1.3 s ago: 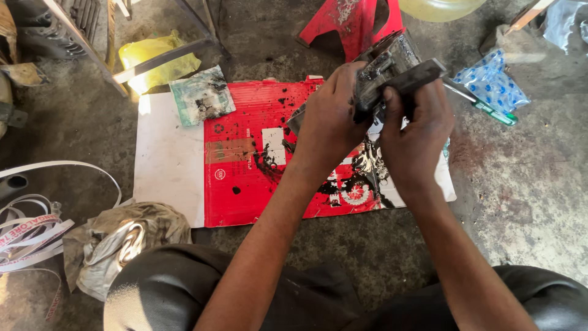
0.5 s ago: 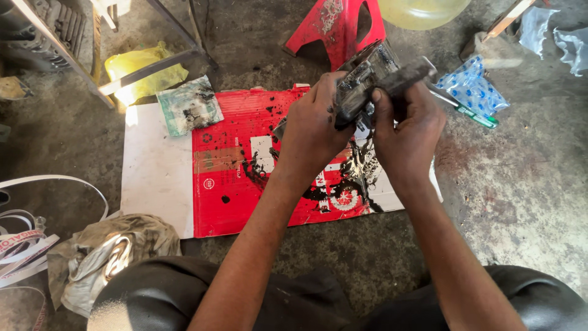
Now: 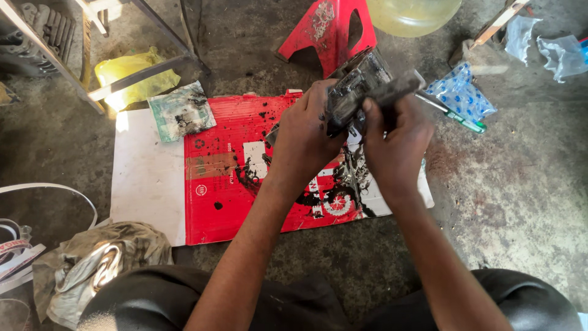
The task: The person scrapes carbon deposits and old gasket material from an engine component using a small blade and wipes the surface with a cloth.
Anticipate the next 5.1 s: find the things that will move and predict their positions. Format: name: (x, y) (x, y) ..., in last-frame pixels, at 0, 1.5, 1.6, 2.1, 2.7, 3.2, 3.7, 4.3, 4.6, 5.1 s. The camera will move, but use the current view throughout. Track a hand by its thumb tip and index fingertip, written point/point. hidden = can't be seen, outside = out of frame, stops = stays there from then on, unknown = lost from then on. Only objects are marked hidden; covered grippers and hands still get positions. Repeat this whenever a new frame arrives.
flat gray scraper bar: (391, 90) (344, 96) (348, 89) (343, 101) (352, 94) (347, 106) (344, 112) (346, 102) (348, 98) (337, 106)
left hand: (346, 125)/(335, 86) (348, 127)/(333, 108) (346, 129)/(333, 109) (346, 130)/(335, 106) (344, 130)/(331, 109) (347, 130)/(334, 108) (348, 132)/(332, 110) (345, 132)/(330, 114) stops
right hand: (367, 101)/(371, 106) (329, 110)/(339, 107) (343, 97)/(359, 101) (337, 106)/(360, 119) (350, 106)/(352, 101) (337, 118)/(345, 117) (338, 126)/(337, 117) (340, 112)/(350, 113) (343, 106)/(347, 96) (333, 115)/(339, 108)

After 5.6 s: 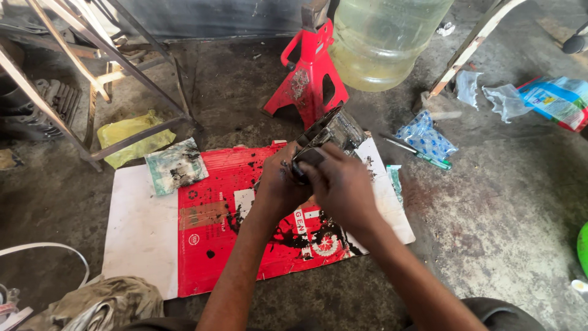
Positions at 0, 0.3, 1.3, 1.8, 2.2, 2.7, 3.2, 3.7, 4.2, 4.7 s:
dark metal engine cover: (322, 136) (320, 136) (322, 137) (320, 135) (320, 138) (319, 138) (322, 137) (318, 140) (313, 145) (312, 147)
flat gray scraper bar: (309, 156) (315, 152) (311, 155) (311, 157) (314, 151) (317, 155) (310, 160) (315, 163) (350, 146) (377, 123)
left hand: (321, 173)/(305, 160) (319, 171)/(304, 158) (323, 174)/(306, 160) (322, 175)/(303, 161) (320, 176)/(306, 161) (319, 173)/(302, 162) (320, 172)/(305, 162) (320, 174)/(306, 157) (320, 179)/(309, 160) (323, 185)/(304, 172)
right hand: (306, 168)/(304, 158) (310, 165)/(313, 160) (316, 173)/(304, 161) (311, 168)/(311, 159) (315, 157)/(316, 153) (311, 164)/(328, 166) (309, 168)/(310, 161) (312, 177)/(313, 173) (329, 156)/(334, 147) (359, 139)/(366, 120)

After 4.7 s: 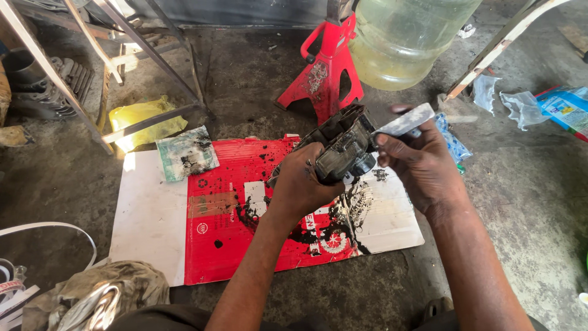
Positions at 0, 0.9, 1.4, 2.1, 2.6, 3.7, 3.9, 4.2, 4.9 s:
dark metal engine cover: (333, 143) (325, 150) stops
flat gray scraper bar: (404, 122) (369, 130) (361, 133) (368, 133) (370, 132) (368, 138) (360, 144) (366, 138) (358, 137)
left hand: (340, 183)/(323, 168) (355, 190)/(336, 172) (349, 186)/(332, 170) (351, 187)/(329, 174) (349, 187)/(328, 173) (350, 195)/(325, 181) (350, 191)/(325, 180) (350, 196)/(325, 177) (348, 191)/(328, 176)
right hand: (384, 138)/(392, 118) (362, 137)/(381, 108) (359, 140)/(369, 115) (364, 138)/(379, 116) (367, 136)/(376, 117) (364, 144)/(373, 123) (360, 148)/(372, 125) (367, 145)/(376, 115) (358, 144)/(364, 116)

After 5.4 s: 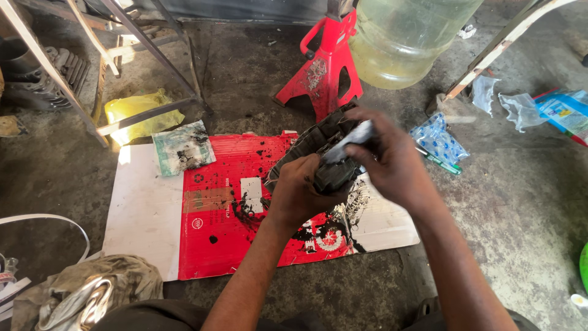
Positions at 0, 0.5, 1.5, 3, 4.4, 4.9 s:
dark metal engine cover: (323, 147) (326, 147) (336, 145) (329, 153) (325, 157) (323, 157)
flat gray scraper bar: (349, 141) (363, 138) hidden (381, 144) (369, 151) (361, 157)
left hand: (345, 190)/(327, 173) (349, 189)/(327, 174) (350, 180)/(326, 165) (350, 191)/(322, 186) (350, 192)/(322, 186) (349, 199)/(323, 190)
right hand: (349, 147)/(354, 114) (367, 141)/(368, 112) (410, 186)/(387, 173) (378, 149)/(382, 148) (375, 153)/(382, 138) (361, 168)/(369, 132)

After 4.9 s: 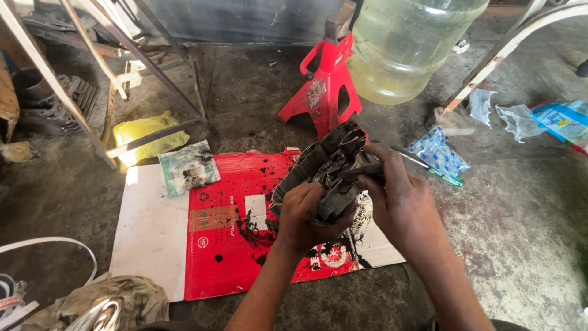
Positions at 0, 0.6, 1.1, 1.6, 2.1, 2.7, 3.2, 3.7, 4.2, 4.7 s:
flat gray scraper bar: (362, 171) (360, 172) (362, 175) (362, 177) (367, 172) (368, 174) (365, 175) (366, 172) (367, 168) (371, 163)
right hand: (362, 182)/(369, 147) (363, 178)/(368, 162) (365, 179)/(374, 168) (360, 189)/(364, 156) (370, 181)/(370, 149) (365, 176)/(380, 162) (362, 180)/(375, 168) (361, 176)/(375, 167) (362, 173)/(371, 159) (370, 168)/(372, 141)

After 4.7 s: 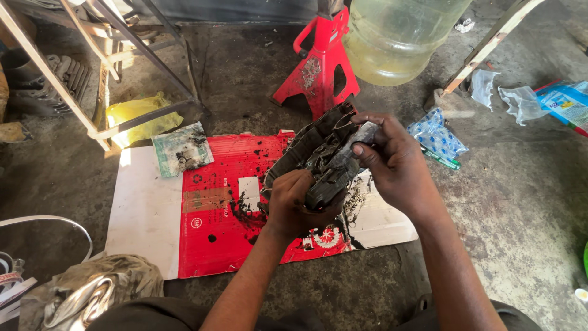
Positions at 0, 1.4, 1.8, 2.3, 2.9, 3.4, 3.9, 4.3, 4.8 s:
dark metal engine cover: (319, 154) (319, 155) (316, 154) (316, 154) (317, 150) (324, 148) (322, 141) (315, 141) (313, 143)
flat gray scraper bar: (354, 144) (349, 148) (345, 151) (346, 147) (350, 143) (395, 132) (411, 174) (419, 180) (414, 184)
left hand: (339, 200)/(315, 191) (337, 199)/(312, 189) (339, 196)/(314, 187) (338, 196)/(315, 185) (337, 197)/(313, 187) (341, 183)/(315, 173) (338, 166)/(310, 156) (334, 162)/(306, 151) (334, 164)/(307, 151)
right hand: (353, 150)/(355, 122) (348, 153)/(352, 133) (349, 152)/(354, 134) (345, 150)/(351, 131) (348, 148)/(354, 124) (402, 136)/(404, 123) (419, 171)/(420, 167) (425, 182)/(428, 179) (413, 187)/(410, 182)

